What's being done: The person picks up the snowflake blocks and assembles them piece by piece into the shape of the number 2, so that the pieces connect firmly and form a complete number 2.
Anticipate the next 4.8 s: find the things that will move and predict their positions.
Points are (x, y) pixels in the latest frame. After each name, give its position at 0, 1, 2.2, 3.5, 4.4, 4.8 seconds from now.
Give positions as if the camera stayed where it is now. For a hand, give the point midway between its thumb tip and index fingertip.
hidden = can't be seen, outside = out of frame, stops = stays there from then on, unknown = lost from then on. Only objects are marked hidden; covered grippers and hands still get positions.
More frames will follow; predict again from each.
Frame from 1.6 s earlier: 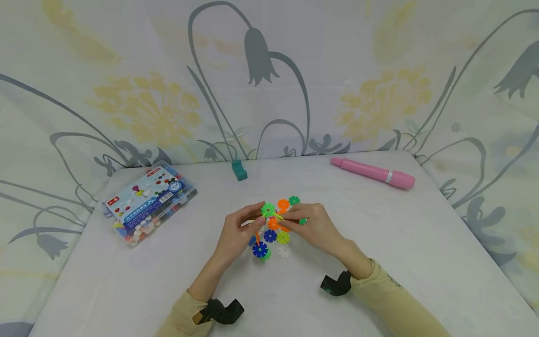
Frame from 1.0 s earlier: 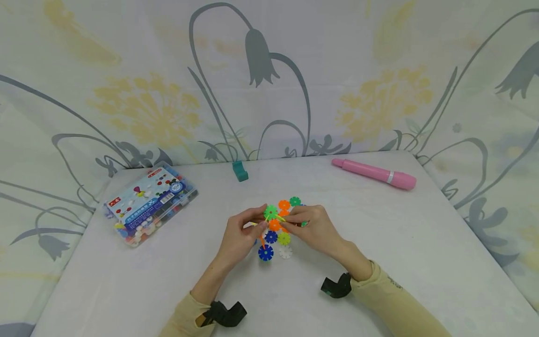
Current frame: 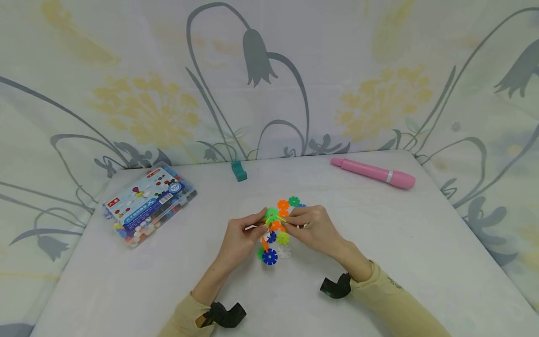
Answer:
multicolored snowflake block chain: (272, 215) (269, 215) (280, 207) (269, 205) stops
yellow snowflake block: (281, 221) (280, 221) (278, 216) (269, 215) stops
dark green snowflake block: hidden hidden hidden (297, 220) (290, 223) (268, 236)
right hand: (286, 224) (282, 224) (288, 212) (301, 217) (293, 222) (276, 236)

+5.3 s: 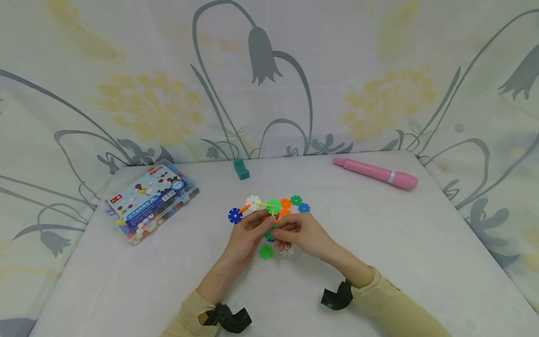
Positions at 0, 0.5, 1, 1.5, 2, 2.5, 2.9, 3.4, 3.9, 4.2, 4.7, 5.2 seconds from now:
multicolored snowflake block chain: (274, 207) (275, 207) (275, 207) (275, 208) (276, 207) (274, 208) (276, 209) (277, 210) (285, 197) stops
yellow snowflake block: (275, 216) (275, 217) (275, 216) (275, 218) (276, 217) (274, 218) (277, 219) (278, 220) (282, 207) stops
dark green snowflake block: (271, 233) (270, 234) (271, 232) (270, 234) (271, 235) (270, 233) (269, 235) (271, 235) (277, 216) stops
right hand: (274, 235) (273, 234) (273, 232) (273, 231) (275, 230) (274, 232) (272, 232) (273, 231) (282, 220) (283, 217) stops

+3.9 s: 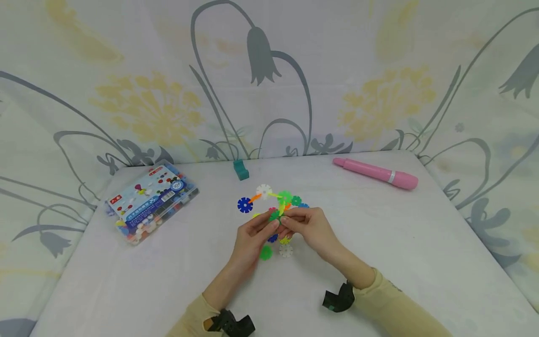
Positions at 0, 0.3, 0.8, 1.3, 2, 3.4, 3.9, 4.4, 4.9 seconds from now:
multicolored snowflake block chain: (285, 198) (285, 196) (284, 199) (282, 197) (271, 195) (276, 197) stops
yellow snowflake block: (281, 208) (281, 206) (279, 207) (277, 207) (269, 205) (275, 207) stops
yellow snowflake block: (285, 241) (285, 241) (285, 241) (285, 241) (284, 237) (271, 233) stops
left hand: (278, 216) (275, 214) (271, 212) (271, 213) (265, 212) (272, 216) stops
right hand: (281, 221) (282, 217) (281, 219) (283, 216) (285, 237) (276, 230) stops

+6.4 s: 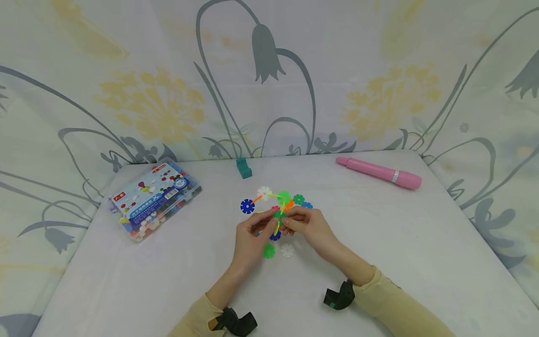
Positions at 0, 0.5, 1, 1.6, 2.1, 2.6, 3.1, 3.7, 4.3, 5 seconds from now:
multicolored snowflake block chain: (284, 198) (288, 194) (280, 191) (277, 189) (280, 190) (277, 190) (275, 189) (270, 185) (276, 189) (280, 189)
yellow snowflake block: (282, 208) (285, 205) (278, 200) (275, 199) (278, 200) (275, 200) (273, 198) (270, 195) (275, 199) (278, 200)
dark green snowflake block: (280, 217) (282, 214) (275, 208) (272, 208) (274, 210) (273, 210) (272, 208) (270, 205) (274, 209) (278, 210)
yellow snowflake block: (277, 227) (280, 223) (273, 218) (270, 217) (273, 220) (274, 220) (272, 218) (270, 213) (274, 217) (277, 219)
light blue snowflake block: (307, 206) (307, 206) (307, 206) (307, 207) (301, 213) (292, 225) (292, 228) (285, 226) (272, 234) (273, 235)
left hand: (280, 215) (284, 218) (276, 212) (274, 211) (276, 213) (276, 212) (275, 211) (272, 207) (276, 210) (278, 212)
right hand: (284, 219) (287, 217) (309, 203) (310, 208) (308, 213) (305, 221) (296, 226) (288, 229) (275, 235) (275, 233)

